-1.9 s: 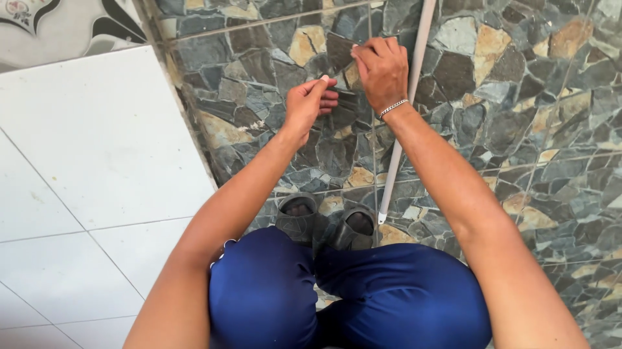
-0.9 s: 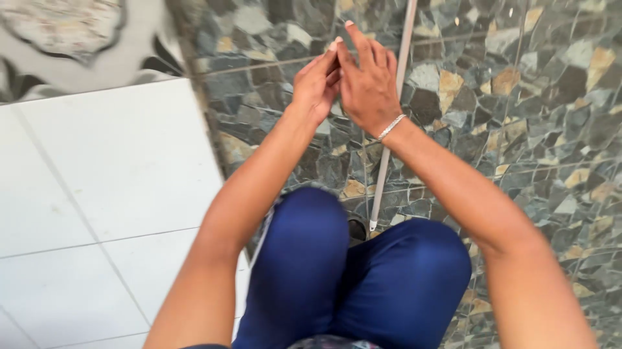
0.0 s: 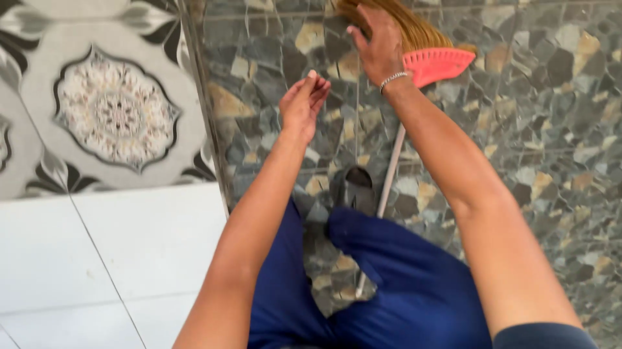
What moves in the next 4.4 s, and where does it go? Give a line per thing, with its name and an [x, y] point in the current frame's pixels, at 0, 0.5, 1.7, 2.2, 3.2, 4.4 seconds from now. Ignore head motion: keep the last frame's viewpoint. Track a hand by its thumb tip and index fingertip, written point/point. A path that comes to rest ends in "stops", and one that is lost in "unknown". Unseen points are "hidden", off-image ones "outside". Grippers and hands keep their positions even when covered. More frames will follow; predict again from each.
straw broom with pink head and pale handle: [401, 133] [401, 133] [401, 133] [401, 133] [523, 253] outside
left hand: [312, 74]/[316, 77] [300, 47]/[305, 50] [402, 186]/[410, 182] [393, 205]/[397, 203] outside unknown
right hand: [351, 29]/[361, 5] outside [423, 217]/[423, 211] [379, 248]/[394, 242] outside unknown

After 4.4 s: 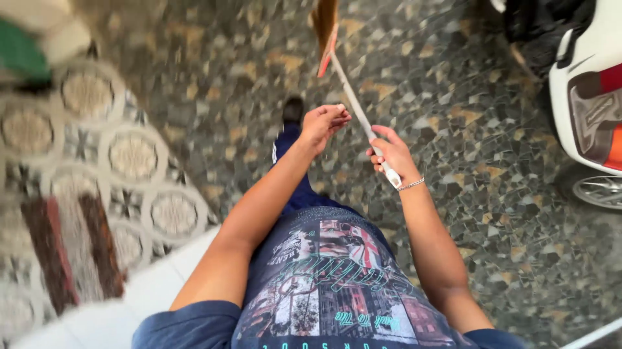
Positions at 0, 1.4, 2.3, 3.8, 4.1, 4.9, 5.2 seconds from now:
straw broom with pink head and pale handle: [343, 82] outside outside outside outside outside outside
left hand: [341, 107]/[343, 110] outside outside outside outside outside outside
right hand: [373, 141]/[372, 128] outside outside outside outside outside outside

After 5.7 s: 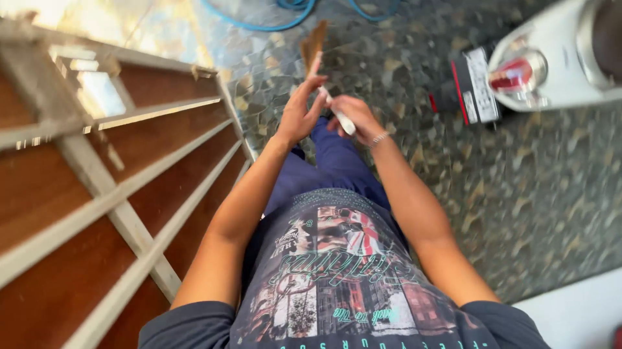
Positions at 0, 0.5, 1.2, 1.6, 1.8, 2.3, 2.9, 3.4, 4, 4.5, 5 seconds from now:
straw broom with pink head and pale handle: [320, 85] [368, 88] [501, 172] [544, 212] [566, 210] outside outside outside outside outside outside
left hand: [323, 95]/[323, 78] [418, 88]/[400, 100] [546, 187]/[521, 183] [579, 233]/[558, 224] [604, 234]/[588, 226] outside outside outside outside outside outside
right hand: [332, 107]/[328, 106] [385, 89]/[377, 82] [465, 168]/[474, 163] [521, 194]/[538, 193] [546, 193]/[558, 192] outside/[618, 183] outside outside outside outside outside

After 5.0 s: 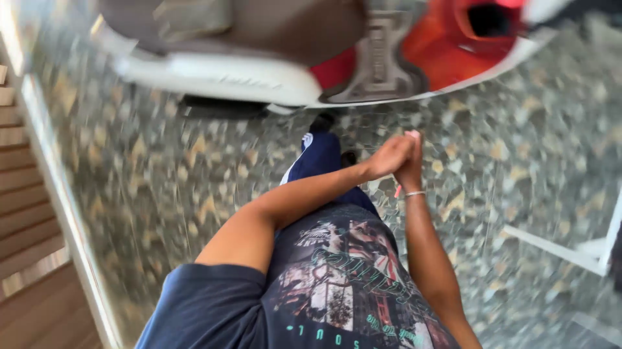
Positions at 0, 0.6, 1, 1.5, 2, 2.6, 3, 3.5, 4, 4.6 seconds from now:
straw broom with pink head and pale handle: [400, 184] [457, 165] [474, 179] [400, 258] [415, 273] [453, 218] [351, 227] [400, 219] [306, 231] [319, 226]
left hand: [413, 139]/[412, 156] [440, 202]/[434, 198] [420, 231]/[432, 227] [409, 252]/[409, 244] [401, 251]/[398, 247] [428, 208]/[421, 205] [399, 209]/[393, 207] [380, 202]/[373, 199] [370, 207]/[366, 204] [370, 200]/[366, 199]
right hand: [390, 149]/[399, 135] [424, 197]/[421, 191] [411, 206]/[411, 202] [347, 264]/[340, 264] [360, 249]/[356, 245] [417, 198]/[417, 196] [328, 209]/[324, 200] [371, 183]/[368, 177] [300, 199]/[302, 195] [306, 202]/[305, 198]

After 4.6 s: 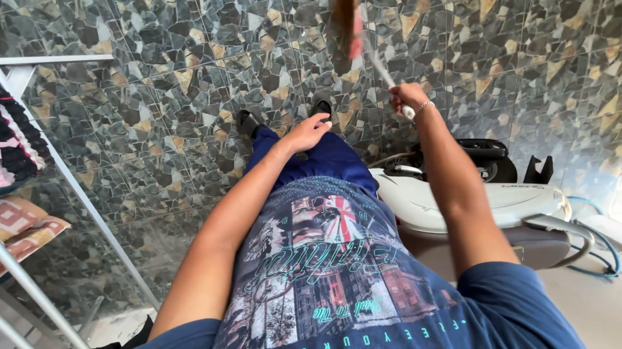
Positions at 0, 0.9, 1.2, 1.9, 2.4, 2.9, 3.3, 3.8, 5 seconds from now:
straw broom with pink head and pale handle: [369, 53] [387, 58] [338, 60] [291, 58] [139, 90] [186, 66] [96, 135] [108, 120] [145, 148]
left hand: [330, 124]/[327, 114] [330, 120]/[327, 110] [326, 124]/[323, 116] [254, 128]/[257, 121] [198, 121]/[199, 116] [213, 116]/[217, 112] [149, 138]/[151, 137] [154, 124]/[166, 127] [187, 136]/[191, 132]
right hand: [390, 87]/[390, 92] [399, 86]/[399, 90] [380, 116]/[376, 121] [313, 110]/[317, 117] [197, 103]/[198, 108] [248, 101]/[252, 107] [161, 127]/[170, 131] [172, 106]/[181, 117] [212, 108]/[214, 109]

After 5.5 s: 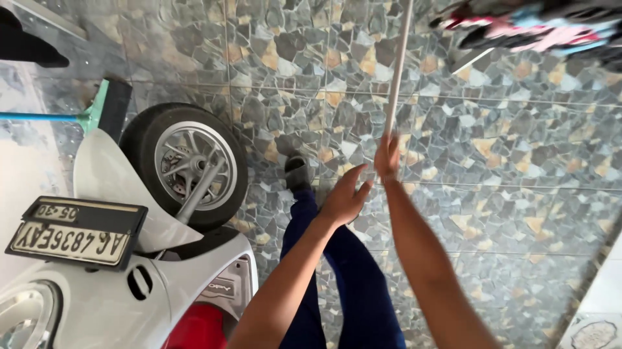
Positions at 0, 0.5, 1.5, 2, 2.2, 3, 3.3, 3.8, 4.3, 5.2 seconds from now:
straw broom with pink head and pale handle: [402, 44] [370, 37] [304, 81] outside outside [190, 17] [201, 49] [217, 69] [235, 82] [257, 79]
left hand: [370, 183]/[365, 163] [349, 171]/[344, 156] [324, 156]/[315, 142] [285, 120]/[280, 104] [280, 118]/[275, 107] [268, 146]/[259, 133] [259, 150]/[251, 139] [290, 157]/[275, 138] [258, 160]/[247, 145] [265, 154]/[258, 138]
right hand: [384, 133]/[378, 137] [372, 144]/[378, 134] [353, 211]/[359, 200] outside [281, 30]/[283, 11] [225, 55]/[225, 48] [280, 116]/[274, 95] [322, 156]/[318, 157] [330, 140]/[326, 121] [384, 122]/[379, 106]

